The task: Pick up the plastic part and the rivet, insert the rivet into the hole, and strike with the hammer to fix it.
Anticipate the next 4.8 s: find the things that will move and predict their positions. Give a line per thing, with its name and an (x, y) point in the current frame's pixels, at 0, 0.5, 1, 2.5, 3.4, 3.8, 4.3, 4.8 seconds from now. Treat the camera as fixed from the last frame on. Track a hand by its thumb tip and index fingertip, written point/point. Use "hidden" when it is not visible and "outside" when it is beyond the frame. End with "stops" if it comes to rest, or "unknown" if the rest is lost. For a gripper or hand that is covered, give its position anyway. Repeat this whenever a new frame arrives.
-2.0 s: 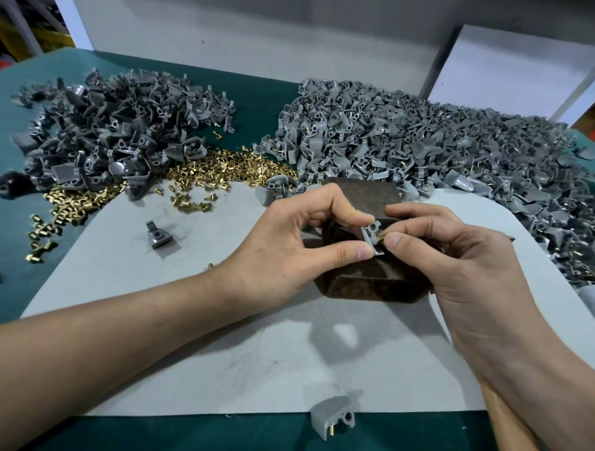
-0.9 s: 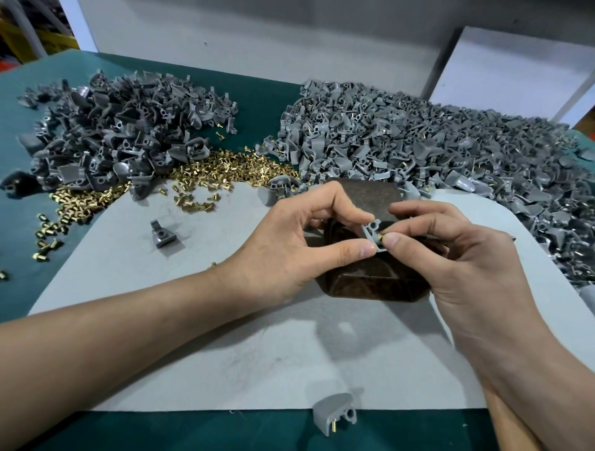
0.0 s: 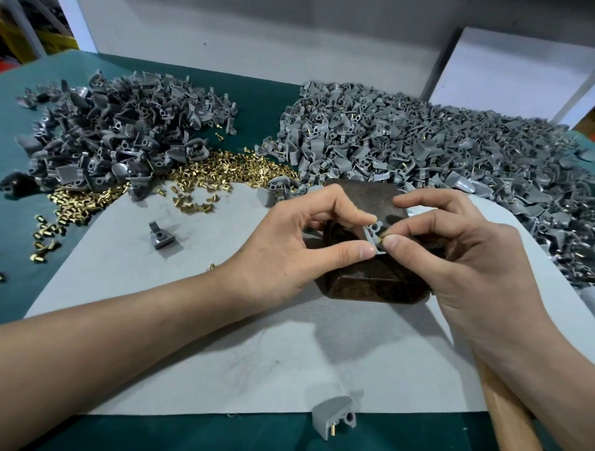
small gray plastic part: (374, 238) (373, 238) (374, 237) (369, 237) (376, 249) (376, 251) (378, 250) (374, 255)
hammer with wooden handle: (491, 377) (491, 377) (491, 377) (491, 377) (503, 240) (458, 221) (458, 223) (442, 254)
left hand: (371, 250)/(369, 231) (371, 249)/(368, 231) (372, 250)/(371, 229) (373, 252)/(356, 232) (360, 248)/(358, 247) (362, 252)/(356, 253) stops
right hand: (377, 244)/(381, 240) (377, 243)/(377, 239) (376, 242)/(377, 240) (431, 205)/(443, 221) (470, 261)/(429, 213) (455, 231)/(423, 196) (433, 250)/(396, 189) (445, 255)/(402, 187)

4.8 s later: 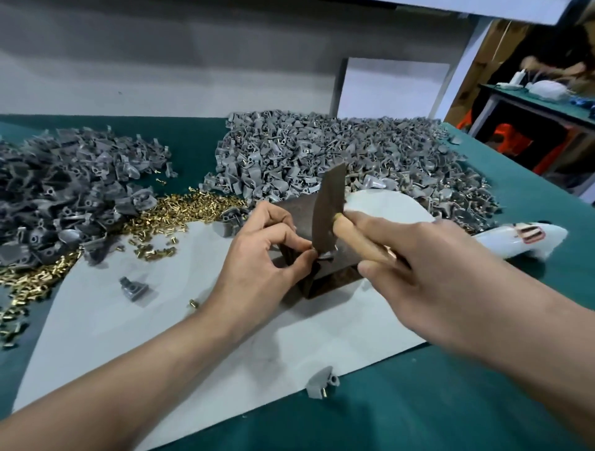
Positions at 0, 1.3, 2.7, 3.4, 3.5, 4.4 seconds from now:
small gray plastic part: (324, 255) hidden (315, 245) (318, 251) (316, 251) (313, 246)
hammer with wooden handle: (363, 244) hidden (333, 211) (333, 241) (336, 238) (370, 222)

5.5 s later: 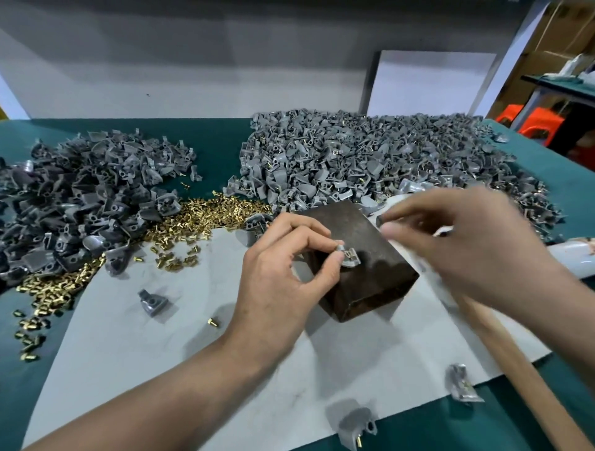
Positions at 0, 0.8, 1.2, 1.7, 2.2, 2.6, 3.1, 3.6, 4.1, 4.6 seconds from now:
small brass rivet: (350, 254) (353, 257) (358, 256) (352, 251) (345, 245) (344, 241) (353, 252) stops
left hand: (339, 251)/(339, 250) (342, 259)/(341, 261) (344, 262)/(340, 264) (340, 253)/(346, 222) (346, 245)/(348, 234) (348, 245)/(343, 233) (344, 255)/(338, 255) (339, 257)/(335, 260) (347, 262)/(344, 260) (346, 258)/(344, 261)
right hand: (375, 230)/(377, 227) (348, 261)/(346, 257) (356, 259)/(351, 259) (347, 264)/(355, 257) (358, 258)/(338, 246) (349, 246)/(344, 249) (355, 254)/(348, 256) (348, 254)/(349, 256) (360, 257)/(357, 258) (352, 259)/(347, 257)

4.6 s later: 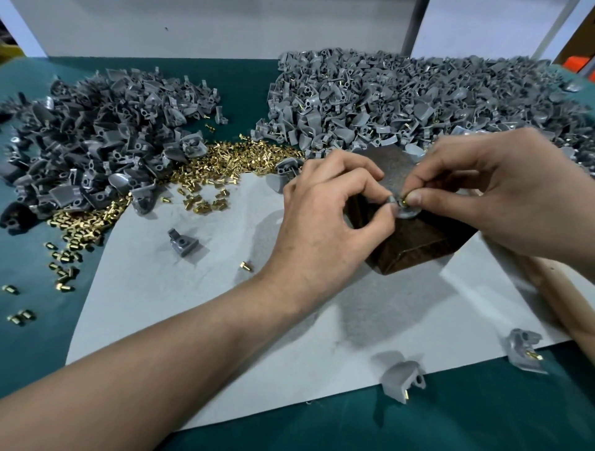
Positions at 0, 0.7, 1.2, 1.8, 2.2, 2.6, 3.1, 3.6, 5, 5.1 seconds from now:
right hand: (404, 204)/(397, 202) (408, 202)/(407, 204) (408, 208)/(407, 210) (411, 206)/(414, 208) (410, 208)/(413, 210) (410, 208)/(412, 208) (411, 212)/(410, 214) (411, 209)/(405, 208) stops

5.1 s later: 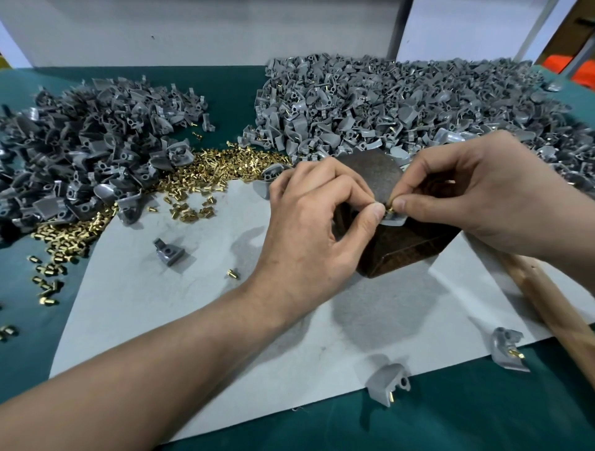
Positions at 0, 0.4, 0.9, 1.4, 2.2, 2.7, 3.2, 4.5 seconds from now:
small gray plastic part: (393, 218) (394, 219) (393, 220) (394, 218) (386, 209) stops
hammer with wooden handle: (528, 279) (528, 279) (528, 279) (528, 279) (537, 213) (537, 163) (511, 176) (486, 197)
left hand: (381, 203)/(370, 215) (381, 205)/(368, 217) (382, 205)/(370, 217) (381, 205)/(370, 217) (377, 209)/(375, 207) (374, 209)/(374, 210) (373, 210)/(377, 213) (374, 207)/(379, 208)
right hand: (386, 210)/(390, 213) (385, 209)/(391, 213) (382, 211)/(391, 215) (408, 199)/(382, 198) (497, 230)/(485, 226) (531, 194)/(467, 170) (510, 203)/(437, 162) (525, 213)/(452, 154)

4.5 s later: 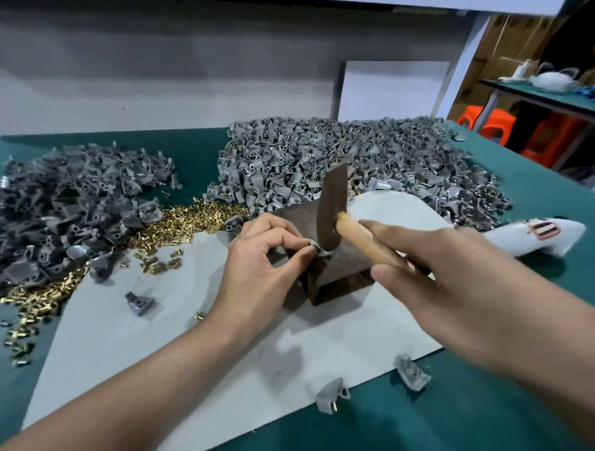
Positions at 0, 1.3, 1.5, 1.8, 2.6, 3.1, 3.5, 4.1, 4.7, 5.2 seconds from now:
small gray plastic part: (322, 249) (317, 249) (306, 217) (382, 191) (336, 238) (329, 245) (330, 247) (330, 253) (332, 253) (368, 187)
small brass rivet: hidden (316, 243) (302, 213) (379, 185) (336, 236) (329, 243) (329, 245) hidden hidden (366, 176)
hammer with wooden handle: (367, 242) (417, 252) (423, 261) (419, 255) (436, 219) (423, 212) (408, 198) (383, 228) (380, 222) (432, 243)
left hand: (316, 248)/(318, 249) (311, 249)/(308, 256) (297, 216)/(300, 226) (368, 185)/(368, 192) (331, 243)/(337, 235) (325, 246)/(324, 244) (323, 252)/(322, 252) (324, 254)/(326, 249) (327, 250)/(331, 240) (352, 180)/(357, 187)
right hand: (387, 251)/(353, 211) (404, 248)/(389, 256) (400, 256)/(393, 249) (397, 251)/(394, 222) (412, 248)/(411, 180) (406, 243)/(400, 164) (396, 247)/(368, 158) (372, 256)/(339, 170) (383, 244)/(360, 145) (409, 226)/(381, 196)

